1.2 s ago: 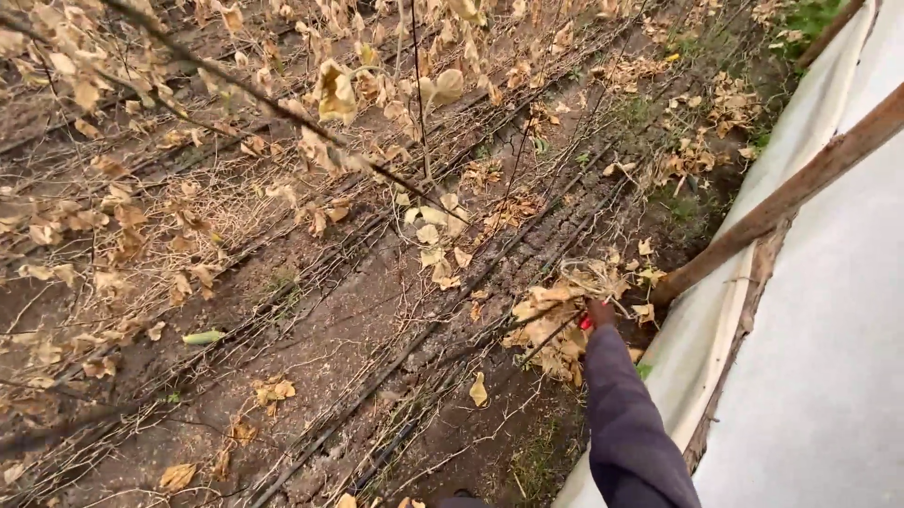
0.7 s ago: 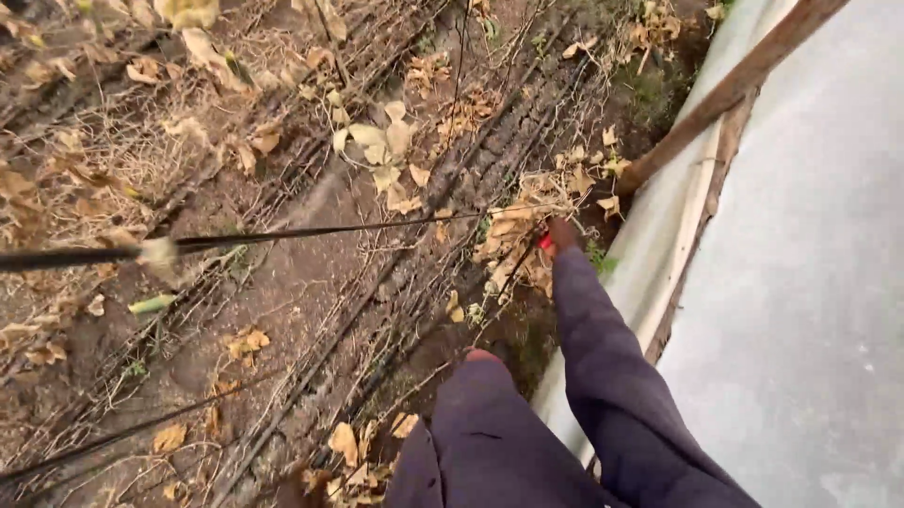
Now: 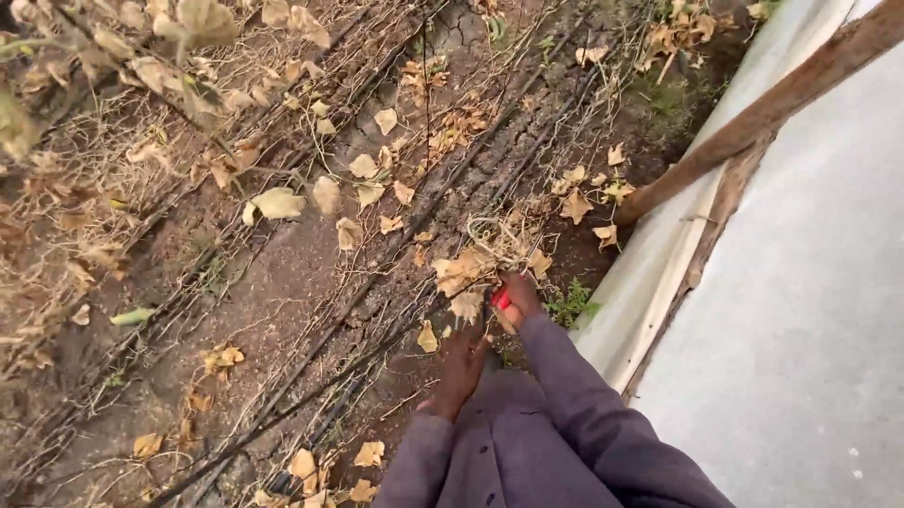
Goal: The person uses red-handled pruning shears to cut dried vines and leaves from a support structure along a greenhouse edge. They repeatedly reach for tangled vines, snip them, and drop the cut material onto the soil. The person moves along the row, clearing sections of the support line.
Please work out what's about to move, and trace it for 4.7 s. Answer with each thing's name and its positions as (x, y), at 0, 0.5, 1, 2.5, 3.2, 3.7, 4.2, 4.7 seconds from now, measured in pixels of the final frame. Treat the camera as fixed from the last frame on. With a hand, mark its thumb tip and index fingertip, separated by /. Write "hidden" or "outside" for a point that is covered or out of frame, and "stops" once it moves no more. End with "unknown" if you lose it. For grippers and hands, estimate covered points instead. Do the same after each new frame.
red-handled pruning shears: (500, 299) (504, 318) (504, 322) (569, 129) (566, 222) (583, 215) (603, 205) (608, 234)
tangled bunch of dried vines and leaves: (486, 262) (492, 276) (494, 284) (546, 116) (557, 164) (574, 165) (590, 156) (571, 161)
left hand: (491, 339)/(481, 328) (482, 343)/(478, 371) (478, 366)/(471, 392) unknown
right hand: (501, 275)/(493, 282) (499, 296)/(497, 301) (501, 299)/(508, 299) (560, 110)/(557, 122) (561, 202)/(563, 208) (579, 194)/(577, 204) (593, 204)/(591, 199) (603, 237)/(600, 231)

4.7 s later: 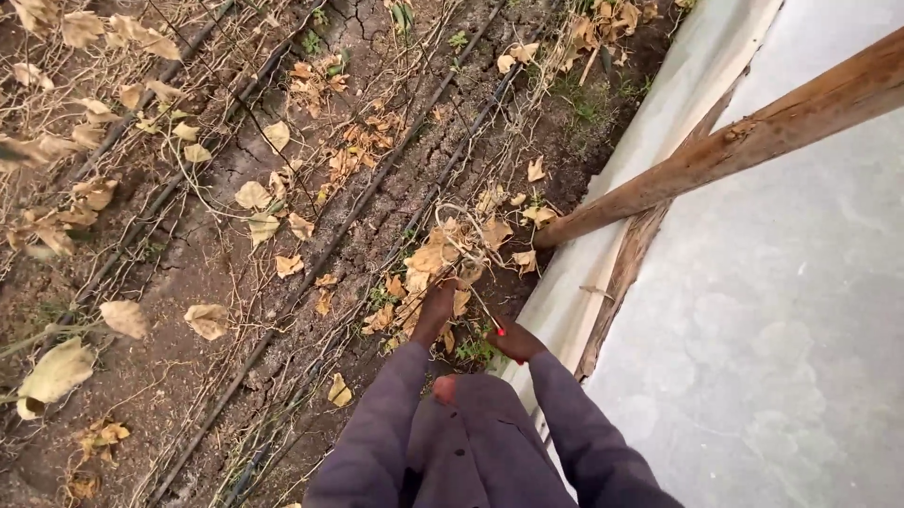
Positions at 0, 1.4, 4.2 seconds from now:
red-handled pruning shears: (496, 326) (482, 312) outside
left hand: (458, 282)/(453, 292) (396, 289)/(403, 285) outside
right hand: (488, 336)/(490, 318) (466, 323)/(477, 327) outside

